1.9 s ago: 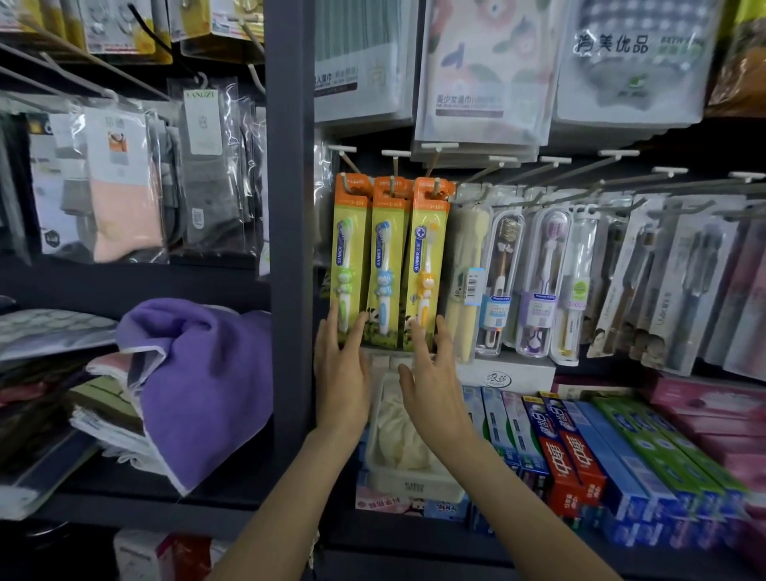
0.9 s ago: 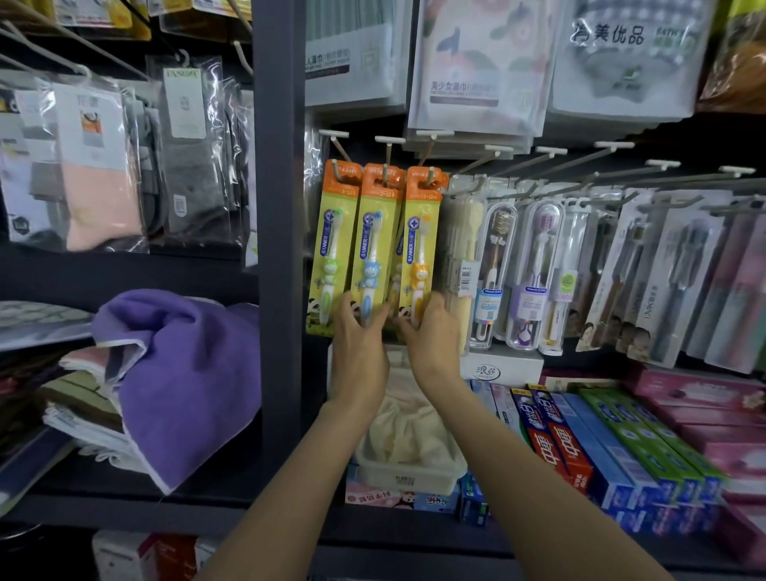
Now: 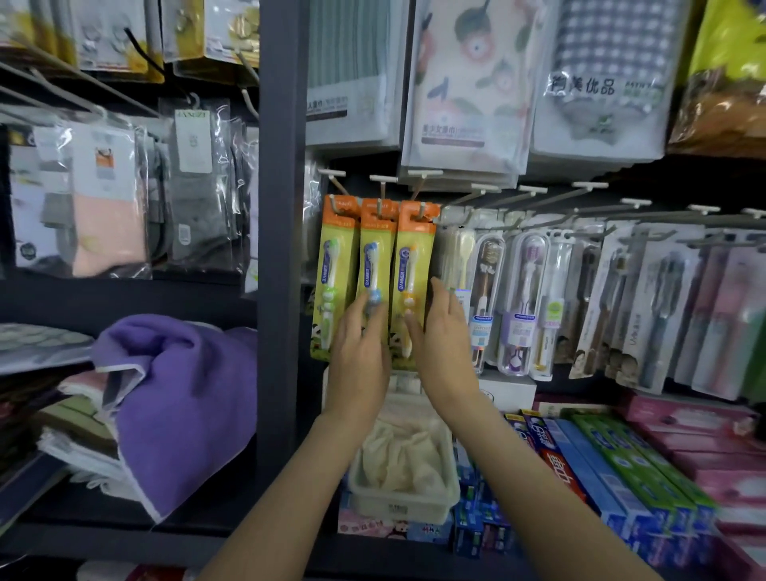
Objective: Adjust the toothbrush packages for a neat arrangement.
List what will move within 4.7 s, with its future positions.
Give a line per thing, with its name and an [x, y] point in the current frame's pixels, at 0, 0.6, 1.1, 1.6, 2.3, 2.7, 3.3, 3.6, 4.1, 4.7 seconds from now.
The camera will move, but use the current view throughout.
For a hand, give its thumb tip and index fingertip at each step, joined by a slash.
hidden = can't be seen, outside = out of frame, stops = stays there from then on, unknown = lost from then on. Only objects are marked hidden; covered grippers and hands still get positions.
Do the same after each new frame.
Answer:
left hand: [370, 347]/[380, 305] [413, 234]/[410, 183] [415, 238]/[418, 184] [419, 239]/[418, 188] [424, 246]/[411, 187] [413, 294]/[401, 228] [348, 310]/[306, 266] [340, 315]/[322, 282] [384, 329]/[391, 280] [415, 324]/[425, 288]
right hand: [412, 308]/[432, 270] [426, 242]/[429, 203] [430, 232]/[421, 198] [444, 260]/[430, 205] [413, 309]/[433, 257] [412, 337]/[431, 276] [395, 378]/[418, 308] [407, 377]/[422, 308] [440, 331]/[473, 298] [445, 330]/[459, 310]

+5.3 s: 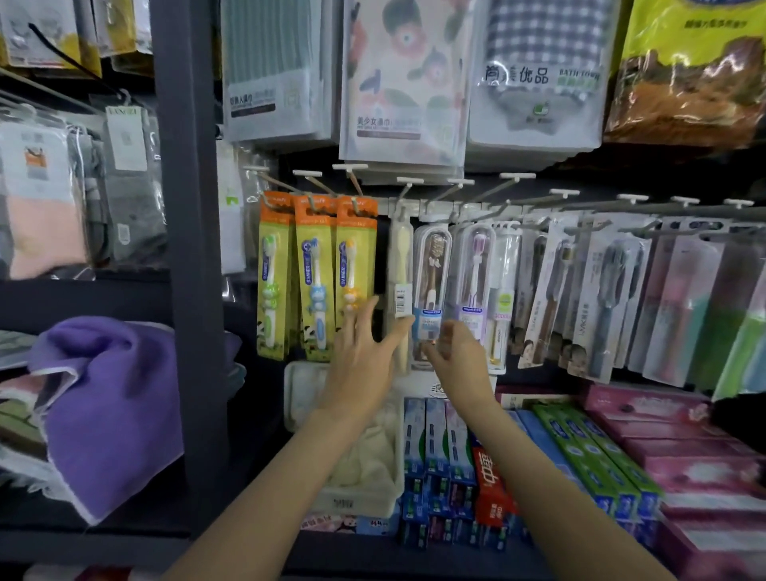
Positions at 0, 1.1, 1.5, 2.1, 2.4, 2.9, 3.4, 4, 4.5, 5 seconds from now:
clear toothbrush case with blue label: [431, 296] [441, 303] [436, 310] [439, 309] [425, 298] [404, 292] [406, 292] [430, 299] [430, 300] [446, 293]
left hand: [373, 355]/[408, 302] [359, 362]/[390, 312] [420, 346]/[403, 304] [453, 370]/[424, 318] [426, 359]/[395, 320] [391, 347]/[366, 311] [393, 349]/[368, 309] [440, 360]/[403, 326] [444, 362]/[408, 333] [503, 308]/[473, 275]
right hand: [421, 342]/[436, 331] [419, 302]/[445, 297] [431, 304]/[427, 317] [434, 343]/[430, 322] [437, 350]/[420, 328] [408, 324]/[438, 305] [409, 343]/[434, 331] [471, 329]/[494, 315] [462, 333]/[486, 328] [462, 363]/[477, 336]

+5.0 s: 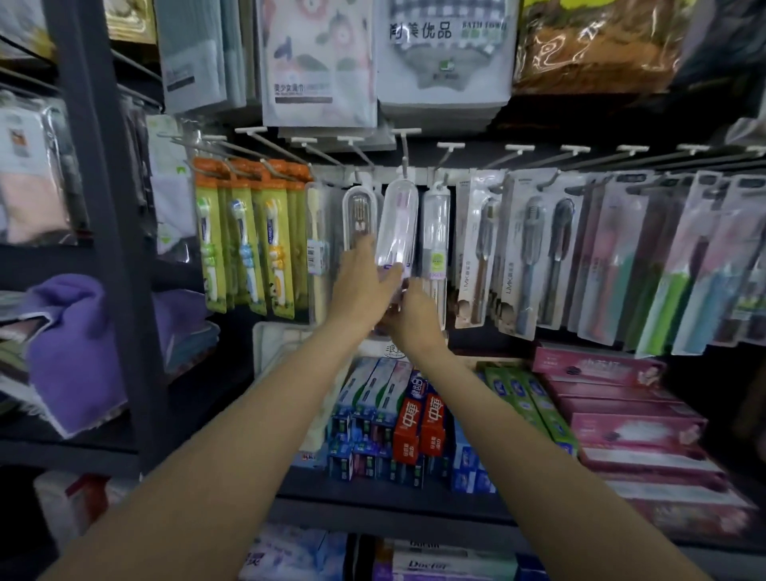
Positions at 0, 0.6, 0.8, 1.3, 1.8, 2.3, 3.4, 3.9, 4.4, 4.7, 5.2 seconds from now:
clear toothbrush case with purple label: [396, 252] [369, 243] [363, 241] [359, 242] [369, 246] [396, 245] stops
clear toothbrush case with green label: [434, 256] [434, 256] [434, 256] [434, 256] [434, 256] [434, 256] [437, 258] [434, 262] [424, 262] [413, 254] [409, 249]
left hand: [401, 261]/[379, 231] [374, 277]/[357, 230] [369, 279]/[352, 233] [368, 278]/[351, 232] [386, 286]/[366, 247] [389, 333]/[369, 304] [378, 319]/[395, 289] [392, 306]/[399, 283] [434, 289]/[411, 282] [422, 303]/[390, 274] [400, 300]/[382, 270]
right hand: [369, 313]/[391, 290] [383, 293]/[409, 279] [378, 287]/[411, 277] [382, 294]/[407, 291] [378, 305]/[405, 292] [428, 332]/[454, 308] [424, 282]/[440, 282] [407, 304]/[430, 293] [397, 318]/[406, 290] [417, 338]/[406, 297] [413, 291]/[431, 282]

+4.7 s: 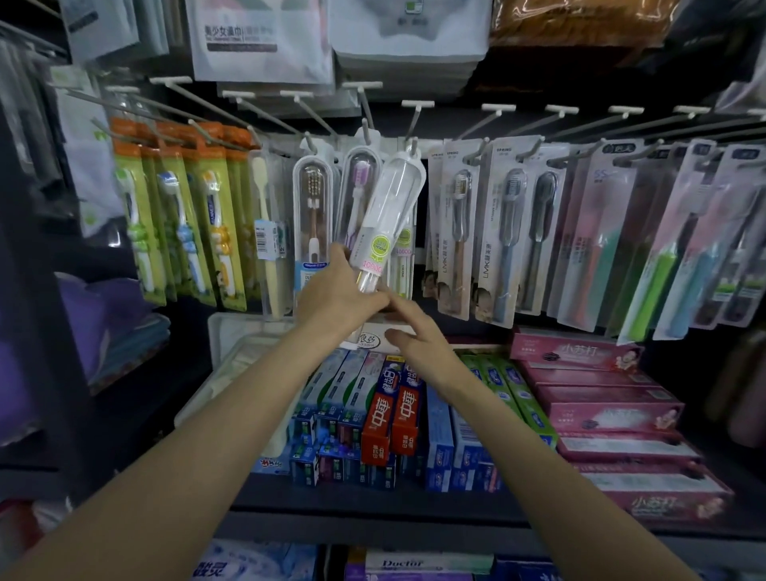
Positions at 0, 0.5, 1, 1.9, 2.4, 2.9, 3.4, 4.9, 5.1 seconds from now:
clear toothbrush case with green label: [379, 235] [374, 230] [378, 232] [413, 247] [408, 250] [404, 251] [402, 249] [406, 248] [411, 245]
left hand: [390, 291]/[354, 258] [365, 287]/[345, 253] [368, 287]/[347, 257] [372, 274]/[366, 244] [375, 285]/[383, 236] [323, 260]/[327, 199] [330, 229]/[328, 163] [390, 283]/[412, 239] [411, 276]/[422, 249]
right hand: [386, 330]/[373, 284] [384, 276]/[404, 266] [397, 285]/[412, 285] [426, 223]/[448, 211] [392, 228]/[429, 199] [398, 218]/[441, 195] [397, 215]/[436, 142] [454, 257]/[472, 237] [441, 249]/[473, 229]

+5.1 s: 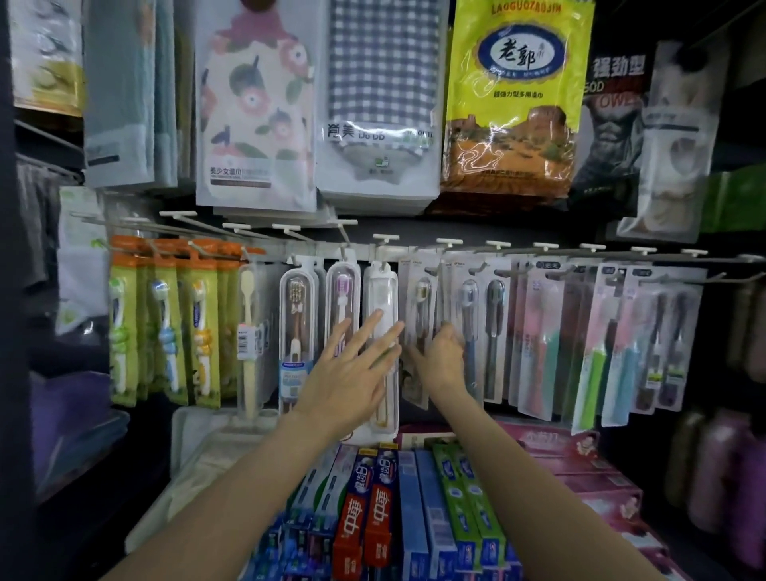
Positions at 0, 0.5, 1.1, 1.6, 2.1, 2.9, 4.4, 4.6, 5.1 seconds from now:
white carded brown toothbrush pack: [420, 328] [411, 334] [435, 349] [428, 347] [427, 338] [427, 341] [432, 327] stops
white carded blue-gray toothbrush pack: [464, 326] [464, 326] [464, 326] [464, 326] [464, 326] [464, 326] [472, 345] [458, 344] [443, 333]
left hand: [382, 375]/[392, 348] [357, 378]/[378, 345] [379, 382]/[389, 347] [408, 399]/[421, 343] [383, 414]/[399, 363] [393, 380]/[406, 325] [454, 371]/[447, 357] [448, 376]/[436, 365] [420, 361]/[414, 352]
right hand: [409, 345]/[437, 326] [397, 334]/[408, 330] [409, 348]/[435, 327] [422, 382]/[448, 342] [437, 401]/[453, 368] [438, 336]/[448, 307] [473, 361]/[474, 360] [488, 354]/[483, 352] [456, 358]/[459, 349]

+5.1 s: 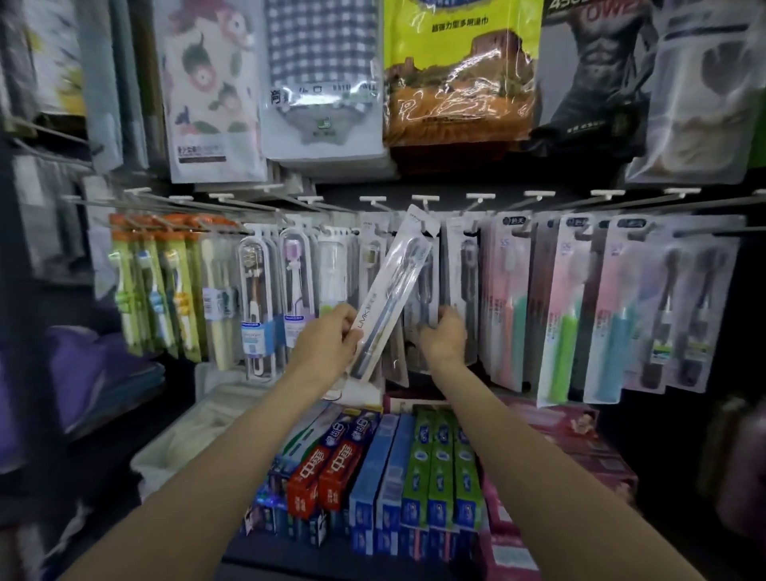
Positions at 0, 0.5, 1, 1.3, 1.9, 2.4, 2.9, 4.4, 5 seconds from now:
white carded brown toothbrush pack: [371, 270] [371, 270] [371, 270] [371, 270] [380, 299] [379, 301] [375, 296] [373, 281] [373, 281]
white carded blue-gray toothbrush pack: [389, 296] [412, 309] [418, 309] [420, 305] [421, 304] [417, 302] [412, 302] [415, 297] [416, 296]
left hand: [359, 323]/[358, 315] [394, 350]/[389, 341] [407, 350]/[401, 352] [405, 345]/[401, 341] [381, 261]/[394, 221] [388, 280]/[403, 247] [369, 295]/[391, 245] [396, 333]/[423, 301] [391, 336]/[417, 297]
right hand: [421, 324]/[428, 314] [434, 328]/[435, 316] [438, 315]/[432, 316] [412, 333]/[433, 311] [415, 248]/[425, 202] [410, 260]/[428, 206] [416, 259]/[431, 202] [434, 300]/[471, 280] [437, 281]/[473, 267]

